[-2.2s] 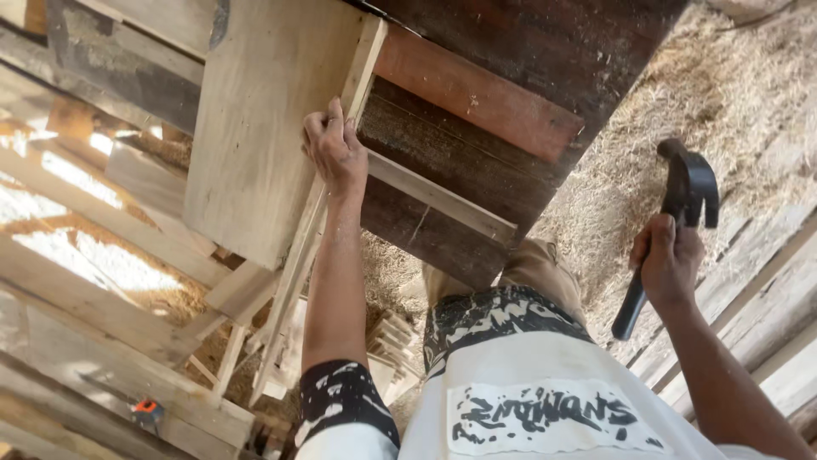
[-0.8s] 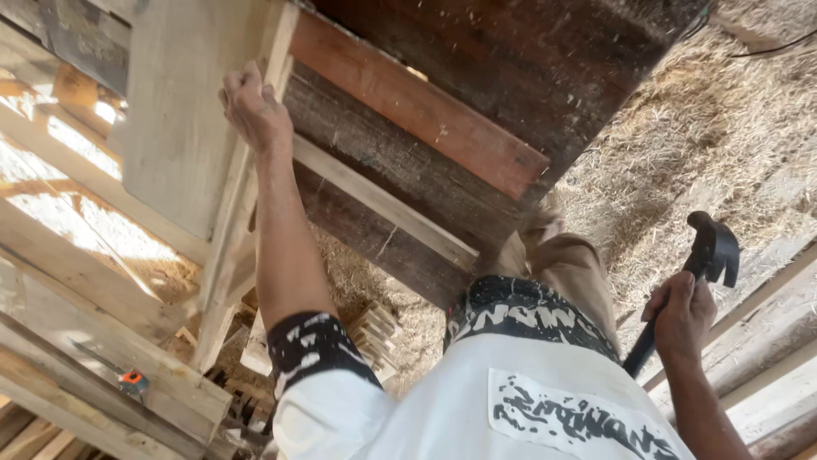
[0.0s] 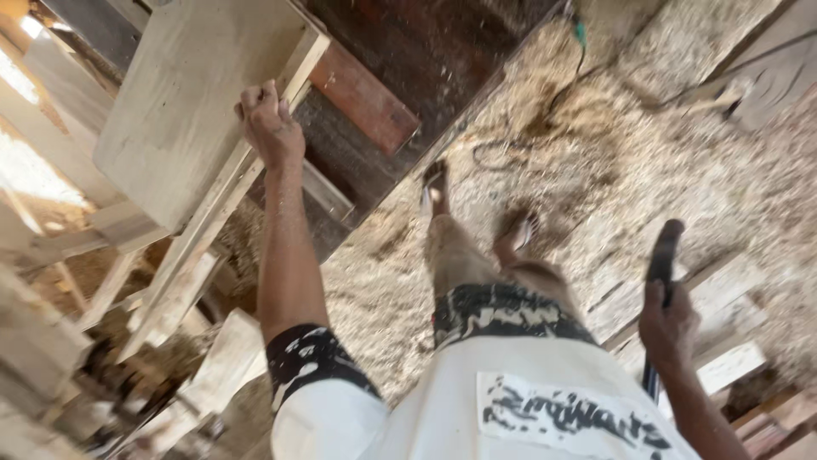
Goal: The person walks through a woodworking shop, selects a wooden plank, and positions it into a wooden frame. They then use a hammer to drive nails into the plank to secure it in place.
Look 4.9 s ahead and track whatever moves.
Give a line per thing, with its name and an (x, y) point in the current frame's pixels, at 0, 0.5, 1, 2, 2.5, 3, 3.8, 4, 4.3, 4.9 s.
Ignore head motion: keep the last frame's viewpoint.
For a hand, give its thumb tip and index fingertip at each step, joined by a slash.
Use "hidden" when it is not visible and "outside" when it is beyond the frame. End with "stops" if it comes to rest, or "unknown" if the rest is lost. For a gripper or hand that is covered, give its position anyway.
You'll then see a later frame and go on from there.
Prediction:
black claw hammer: (659, 302) (520, 57) (497, 26) stops
pale wooden panel with long edge rail: (202, 109) (212, 101) (227, 114) (281, 170) (243, 142) (252, 143) (189, 78) (224, 106) (263, 140) (195, 76)
left hand: (284, 99)/(276, 86) (285, 82)/(275, 62) (304, 99)/(284, 94) (365, 174)/(352, 162) (319, 121)/(313, 121) (324, 125)/(306, 110) (254, 56)/(247, 55) (301, 106)/(290, 98) (341, 149)/(325, 134) (263, 67)/(247, 56)
right hand: (645, 274)/(648, 287) (474, 56)/(494, 44) (321, 90)/(291, 70) (373, 171)/(349, 156) (337, 119)/(302, 121) (333, 121)/(304, 110) (254, 58)/(240, 55) (305, 100)/(284, 91) (362, 145)/(328, 125) (271, 62)/(250, 55)

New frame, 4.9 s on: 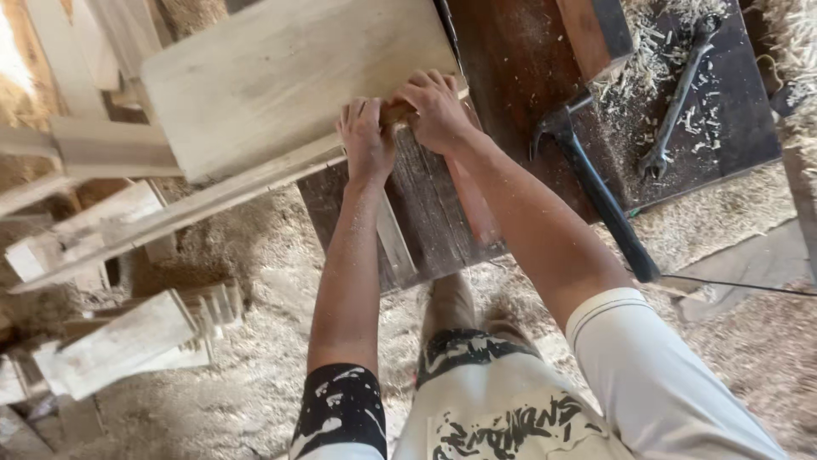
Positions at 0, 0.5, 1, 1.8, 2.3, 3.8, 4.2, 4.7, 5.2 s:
black claw hammer: (594, 189) (594, 189) (588, 193) (816, 193) hidden hidden hidden hidden hidden
pale wooden panel with long edge rail: (304, 79) (335, 162) (328, 178) (341, 161) stops
left hand: (393, 118)/(388, 104) (427, 209)/(426, 196) (431, 224)/(422, 212) (508, 291)/(504, 300) (504, 396)/(499, 389) outside outside outside outside
right hand: (403, 118)/(391, 104) (438, 206)/(425, 187) (576, 226)/(592, 205) (783, 228)/(792, 235) (812, 204)/(811, 214) (297, 376)/(310, 365) (210, 399)/(224, 388) (227, 365)/(247, 363) (154, 390)/(172, 390)

